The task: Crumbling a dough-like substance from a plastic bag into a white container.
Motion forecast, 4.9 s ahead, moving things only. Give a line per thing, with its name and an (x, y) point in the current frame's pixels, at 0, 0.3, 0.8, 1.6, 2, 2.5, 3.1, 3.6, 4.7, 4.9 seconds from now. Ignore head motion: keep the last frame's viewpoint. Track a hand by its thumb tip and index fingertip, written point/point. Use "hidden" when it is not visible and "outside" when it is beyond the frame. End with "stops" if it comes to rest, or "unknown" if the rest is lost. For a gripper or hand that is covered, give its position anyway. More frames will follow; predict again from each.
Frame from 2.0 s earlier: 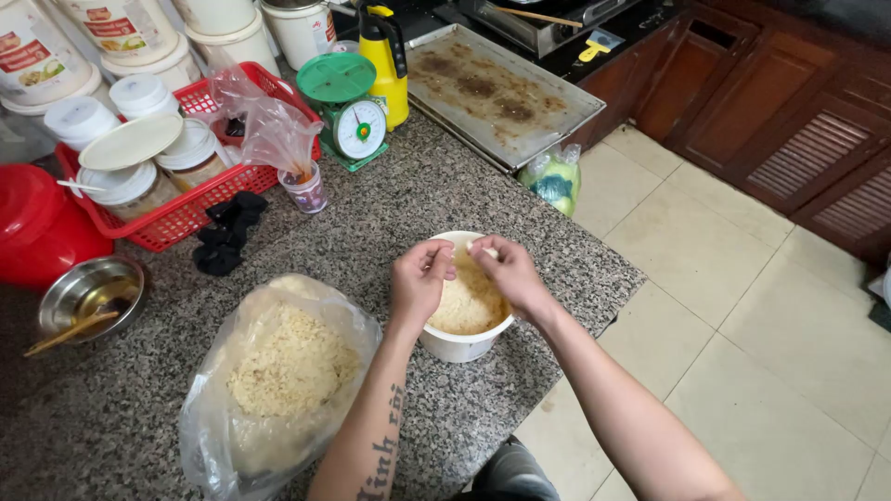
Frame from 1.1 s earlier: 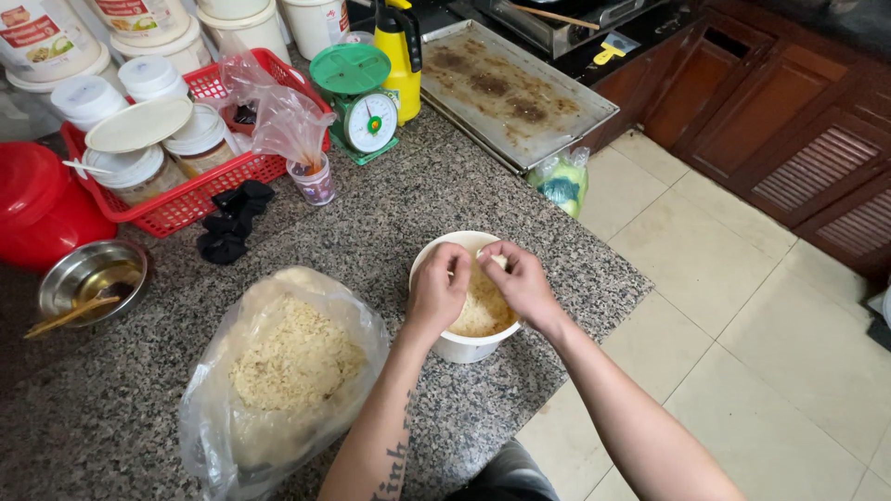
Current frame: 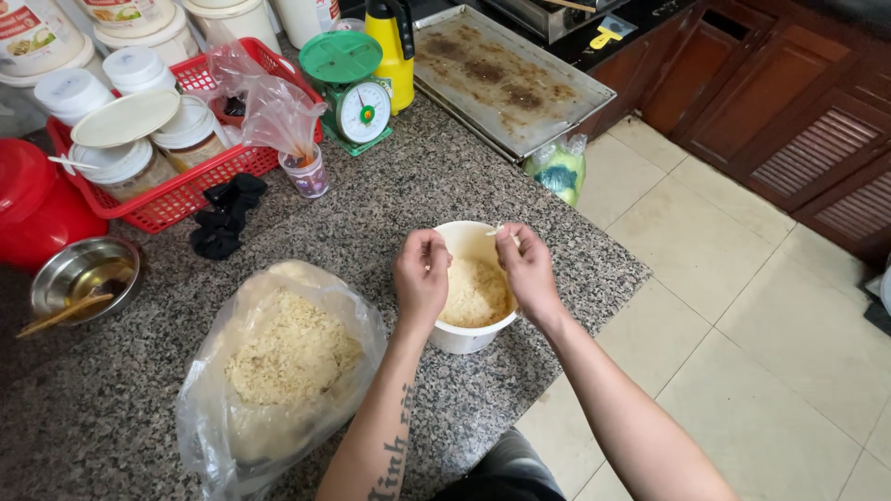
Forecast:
small pale dough lump: (505, 237) (487, 251) (489, 254) (503, 248) (497, 250) (492, 241) (475, 243) (495, 244) stops
left hand: (438, 244)/(441, 245) (469, 254)/(467, 255) (466, 250)/(468, 248) (666, 386)/(684, 334) (495, 248)/(498, 228) (460, 235)/(467, 235) (460, 239)/(468, 239) (459, 238)/(463, 241) (475, 251)/(476, 252) (459, 244)/(460, 239)
right hand: (502, 229)/(494, 234) (474, 248)/(475, 248) (477, 251)/(474, 256) (510, 228)/(484, 230) (502, 227)/(476, 216) (502, 236)/(484, 223) (491, 244)/(475, 237) (483, 241)/(479, 243) (490, 251)/(478, 224) (498, 243)/(487, 217)

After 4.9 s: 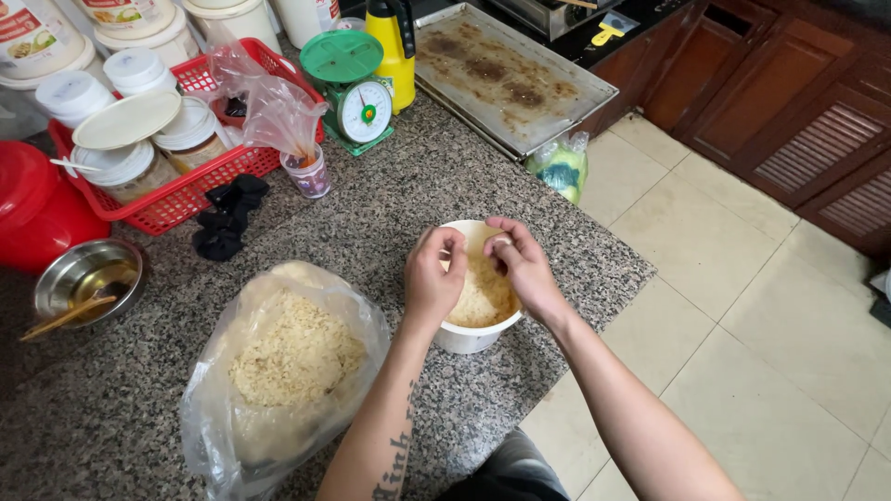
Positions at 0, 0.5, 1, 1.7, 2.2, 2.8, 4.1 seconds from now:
left hand: (460, 245)/(461, 241) (463, 242)/(468, 240) (458, 241)/(462, 241) (460, 241)/(462, 243) (466, 243)/(466, 246) (466, 247)/(469, 246) (477, 253)/(480, 249)
right hand: (500, 244)/(488, 218) (497, 246)/(480, 227) (488, 243)/(481, 244) (485, 243)/(480, 243) (480, 252)/(475, 255) (481, 248)/(477, 250) (488, 255)/(479, 219)

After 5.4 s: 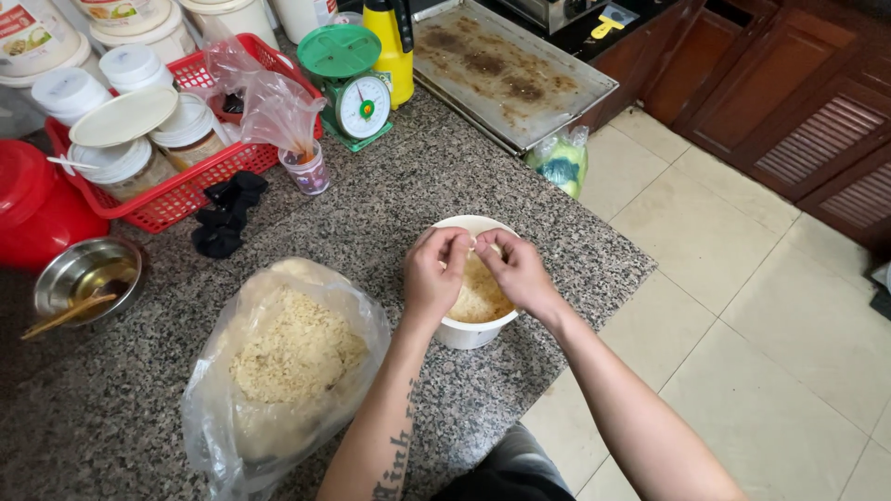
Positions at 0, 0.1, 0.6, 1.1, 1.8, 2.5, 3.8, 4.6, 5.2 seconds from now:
small pale dough lump: (486, 246) (489, 246) (490, 242) (506, 229) (496, 241) (491, 251) stops
left hand: (466, 238)/(469, 236) (463, 240)/(466, 239) (473, 254)/(472, 254) (458, 240)/(460, 245) (466, 244)/(467, 245) (470, 257)/(467, 259) (470, 251)/(469, 250) (475, 253)/(471, 235) (463, 242)/(465, 241)
right hand: (476, 247)/(471, 248) (478, 243)/(473, 245) (483, 240)/(481, 242) (513, 221)/(505, 225) (489, 234)/(485, 239) (474, 251)/(473, 249) (481, 244)/(479, 244) (491, 247)/(486, 217) (477, 246)/(475, 249)

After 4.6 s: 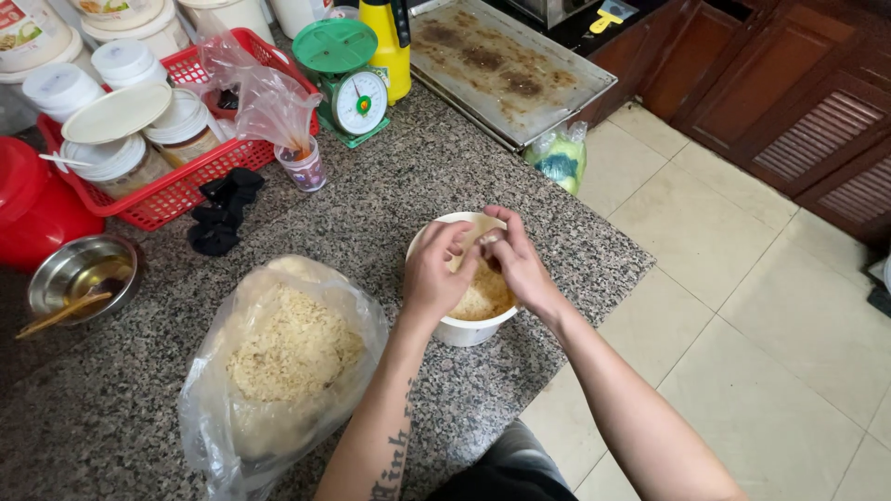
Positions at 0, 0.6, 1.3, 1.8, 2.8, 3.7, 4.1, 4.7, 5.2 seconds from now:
left hand: (474, 248)/(470, 231) (462, 237)/(464, 237) (450, 234)/(452, 236) (469, 244)/(468, 246) (451, 241)/(452, 242) (468, 246)/(468, 245) (462, 247)/(462, 246) (469, 251)/(466, 254) (460, 244)/(459, 242)
right hand: (491, 243)/(484, 212) (476, 242)/(474, 244) (492, 231)/(485, 235) (473, 244)/(474, 244) (492, 235)/(484, 234) (474, 242)/(474, 243) (486, 240)/(482, 239) (480, 249)/(475, 246) (474, 253)/(482, 234)

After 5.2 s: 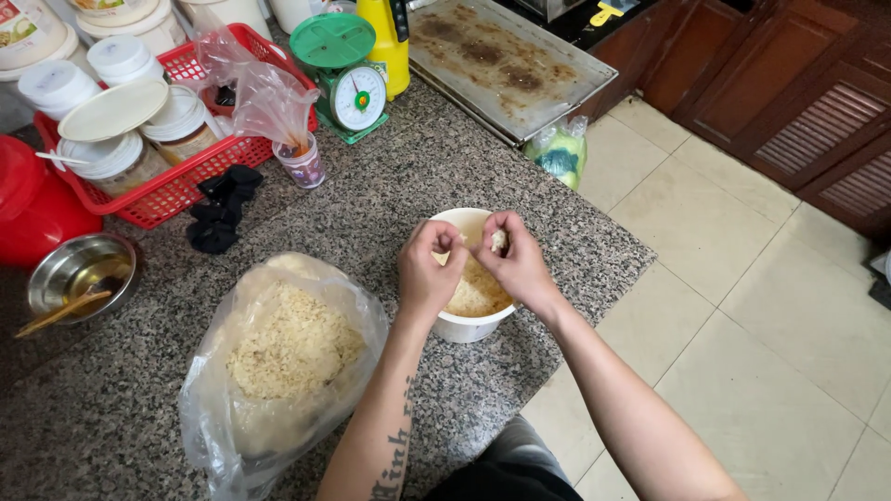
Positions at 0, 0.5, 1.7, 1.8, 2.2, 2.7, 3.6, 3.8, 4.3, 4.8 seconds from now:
right hand: (473, 250)/(481, 231) (484, 247)/(470, 215) (484, 236)/(476, 240) (477, 241)/(473, 244) (483, 235)/(479, 239) (472, 244)/(470, 246) (477, 235)/(478, 237) (477, 237)/(477, 237) (490, 248)/(486, 210) (480, 250)/(462, 218)

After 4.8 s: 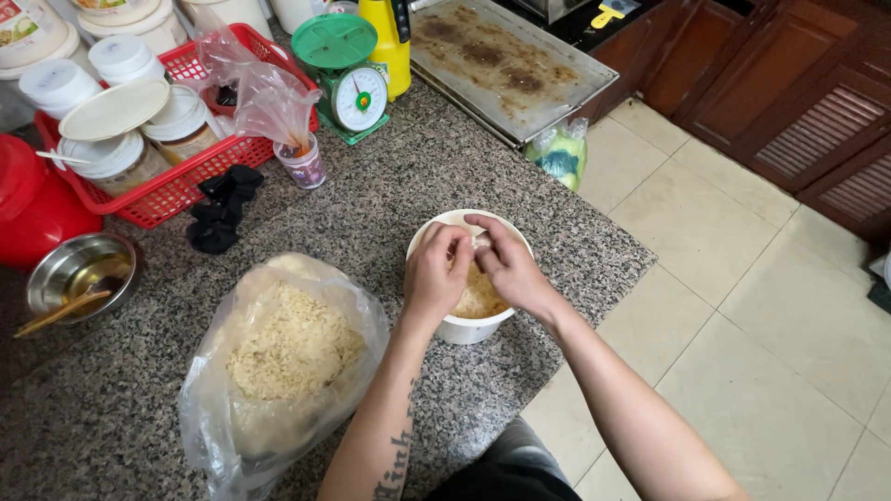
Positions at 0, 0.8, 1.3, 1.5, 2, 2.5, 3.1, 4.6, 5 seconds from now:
right hand: (481, 251)/(463, 218) (479, 237)/(477, 242) (487, 233)/(481, 235) (480, 242)/(475, 240) (486, 234)/(481, 235) (475, 245)/(473, 244) (474, 242)/(473, 242) (490, 240)/(473, 224) (477, 242)/(473, 247)

